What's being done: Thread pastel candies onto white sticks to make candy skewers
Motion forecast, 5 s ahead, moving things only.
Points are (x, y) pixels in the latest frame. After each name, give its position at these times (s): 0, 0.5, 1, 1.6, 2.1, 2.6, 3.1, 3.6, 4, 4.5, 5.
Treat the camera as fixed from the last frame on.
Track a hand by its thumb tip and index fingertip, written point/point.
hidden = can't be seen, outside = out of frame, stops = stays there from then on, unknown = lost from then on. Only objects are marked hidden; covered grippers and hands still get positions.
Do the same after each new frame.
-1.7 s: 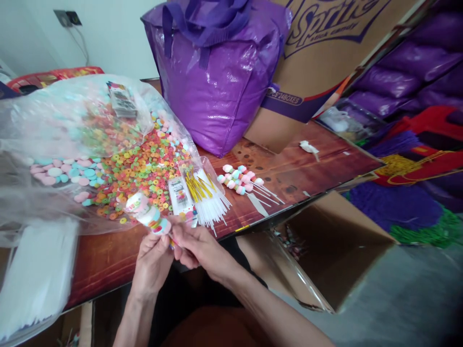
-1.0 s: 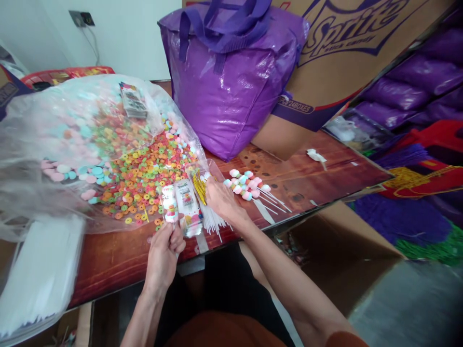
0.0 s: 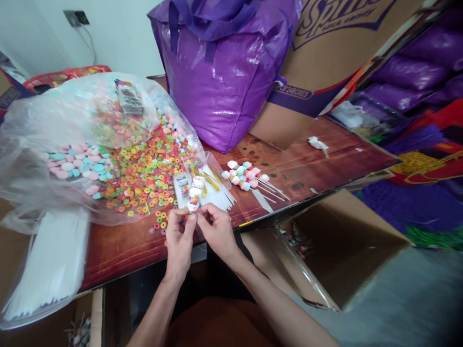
wrapped pastel candy skewer: (195, 196) (191, 199) (201, 198) (190, 203) (196, 212) (319, 236) hidden hidden hidden hidden hidden
gold twist tie: (191, 213) (192, 221) (202, 223) (197, 226) (204, 238) hidden hidden hidden hidden hidden hidden
clear printed candy wrapper: hidden hidden hidden hidden hidden (187, 194) (203, 217) (196, 219) (201, 216) (204, 209) (187, 210)
left hand: (193, 215)/(190, 215) (195, 216)/(191, 221) (202, 216)/(198, 216) (183, 210)/(200, 215) (203, 237)/(205, 234) (195, 203)/(195, 198) (204, 212)/(200, 212) (202, 214)/(197, 216) (196, 210)/(190, 210) (195, 203)/(188, 208) (174, 197)/(173, 204)
right hand: (194, 213)/(196, 219) (197, 217)/(200, 223) (204, 215)/(204, 223) (207, 221)/(202, 229) (214, 237)/(206, 245) (300, 244)/(297, 243) (208, 224)/(207, 218) (209, 215)/(212, 231) (215, 215)/(218, 228) (233, 198)/(235, 213) (260, 182)/(256, 186)

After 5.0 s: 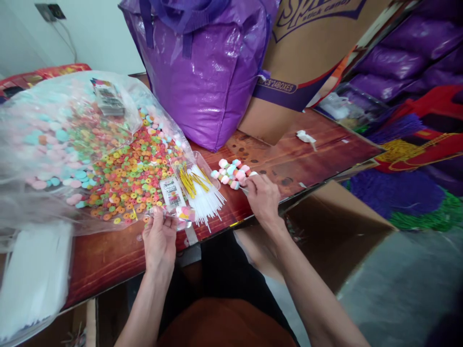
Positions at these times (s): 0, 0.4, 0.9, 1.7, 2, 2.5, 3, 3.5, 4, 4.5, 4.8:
clear printed candy wrapper: (174, 215) (165, 212) (163, 214) (167, 214) (168, 208) stops
pastel candy skewer: (234, 183) (204, 215) (201, 227) (193, 224) (192, 221) (188, 223) (186, 222) (180, 219) (175, 216) (174, 212) (168, 210)
left hand: (159, 203)/(159, 210) (152, 203)/(153, 211) (158, 206)/(158, 211) (162, 208)/(162, 209) (168, 209)/(169, 211) (173, 212)/(174, 211) (174, 212)/(175, 211) (179, 212)/(181, 213) (175, 210)/(183, 213) (185, 214)/(187, 217) (179, 214)/(183, 214)
right hand: (248, 181)/(245, 185) (233, 227)/(226, 230) (234, 235)/(225, 237) (219, 231)/(218, 241) (218, 232)/(211, 236) (209, 237)/(207, 246) (202, 239)/(202, 246) (203, 235)/(196, 239) (199, 231)/(195, 240) (198, 230)/(190, 233) (199, 238)/(198, 250)

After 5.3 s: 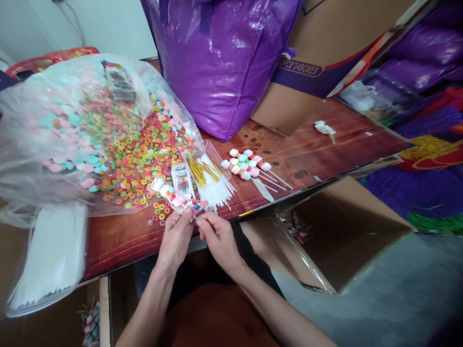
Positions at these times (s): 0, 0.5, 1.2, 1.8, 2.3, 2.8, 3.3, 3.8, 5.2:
clear printed candy wrapper: (175, 198) (154, 195) (170, 186) (172, 188) (192, 188) (191, 191) (204, 190) (197, 188) hidden
pastel candy skewer: (174, 198) (156, 197) (170, 188) (172, 190) (192, 190) (191, 192) (204, 192) (197, 190) hidden
gold twist tie: hidden hidden hidden (200, 164) (181, 210) (189, 216) (198, 212) hidden hidden
left hand: (196, 207)/(202, 204) (168, 213)/(174, 213) (173, 206)/(171, 210) (176, 207)/(169, 210) (190, 208)/(186, 210) (190, 210)/(186, 216) (201, 210)/(198, 211) (200, 208)/(198, 211) (184, 189)/(185, 191)
right hand: (199, 219)/(201, 231) (182, 218)/(185, 233) (206, 170)/(201, 171) (209, 168)/(205, 175) (188, 208)/(197, 213) (191, 212)/(195, 216) (199, 209)/(205, 215) (205, 213)/(196, 217) (296, 215)/(293, 213)

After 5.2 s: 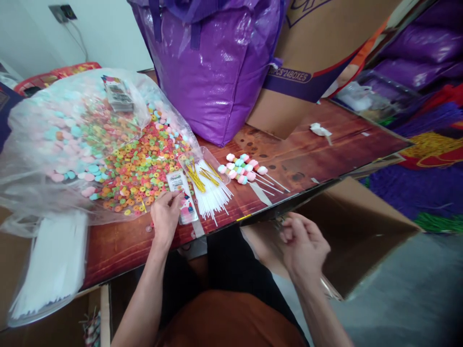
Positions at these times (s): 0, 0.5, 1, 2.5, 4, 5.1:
clear printed candy wrapper: (180, 195) (182, 207) (182, 214) (199, 207) (174, 211) (171, 210)
pastel candy skewer: hidden hidden hidden hidden (210, 219) (199, 219)
left hand: (181, 195)/(182, 197) (179, 214)/(176, 210) (179, 227)/(180, 226) (194, 203)/(188, 206) (169, 203)/(168, 207) (166, 205)/(168, 206)
right hand: (292, 218)/(290, 216) (187, 215)/(190, 212) (188, 219)/(192, 221) (221, 201)/(229, 218) (249, 225)/(243, 232) (228, 231)/(229, 244)

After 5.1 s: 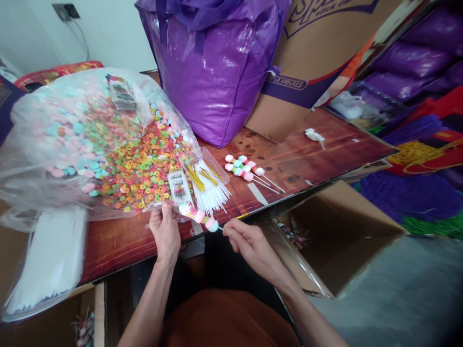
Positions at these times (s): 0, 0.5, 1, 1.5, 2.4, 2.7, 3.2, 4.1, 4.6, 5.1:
clear printed candy wrapper: (172, 206) (172, 207) (173, 204) (171, 205) (176, 202) (175, 201) (175, 201) (155, 200) (162, 193) (166, 190)
pastel candy skewer: (199, 216) (201, 217) (198, 215) (196, 216) (191, 213) (188, 212) (174, 202) (156, 201) (163, 195) (166, 192)
left hand: (168, 201)/(169, 203) (168, 201)/(169, 204) (174, 201)/(178, 203) (182, 203)/(181, 203) (187, 204)/(187, 204) (186, 205)/(188, 207) (184, 205)/(187, 205) (174, 215)/(181, 212) (171, 211)/(168, 222) (171, 208)/(169, 214)
right hand: (227, 227)/(227, 241) (228, 227)/(227, 240) (223, 228)/(224, 240) (220, 232)/(219, 244) (211, 229)/(211, 240) (209, 230)/(206, 238) (205, 230)/(203, 240) (180, 216)/(183, 234) (204, 175)/(206, 177) (209, 173)/(205, 172)

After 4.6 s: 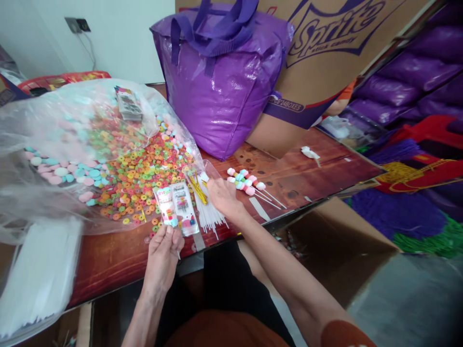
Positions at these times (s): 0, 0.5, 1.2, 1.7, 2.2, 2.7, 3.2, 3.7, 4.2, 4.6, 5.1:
clear printed candy wrapper: (166, 206) (170, 203) (177, 202) (194, 205) (199, 214) (208, 212) (207, 207) (195, 233) (284, 237) hidden hidden
pastel candy skewer: (167, 208) (170, 205) (177, 204) (194, 207) (199, 216) (207, 214) (207, 209) (195, 235) (284, 236) hidden hidden
gold twist tie: hidden hidden (201, 188) (179, 224) (196, 242) (203, 240) (227, 247) (251, 255) (274, 262) hidden hidden
clear printed candy wrapper: hidden hidden hidden hidden hidden hidden hidden hidden (188, 205) (187, 209) (192, 230)
left hand: (176, 225)/(170, 237) (176, 222)/(171, 228) (181, 221)/(172, 221) (189, 226)/(186, 229) (199, 238)/(194, 239) (203, 231)/(199, 232) (210, 231)/(202, 232) (185, 251)/(188, 263) (207, 234)/(206, 228) (183, 212)/(182, 215) (183, 224)/(186, 223)
right hand: (206, 187)/(208, 189) (212, 186)/(208, 184) (209, 195)/(205, 202) (188, 227)/(198, 235) (200, 237)/(204, 244) (206, 230)/(207, 240) (212, 236)/(204, 240) (204, 253)/(197, 265) (273, 265)/(267, 266) (233, 247)/(228, 247) (194, 229)/(194, 233)

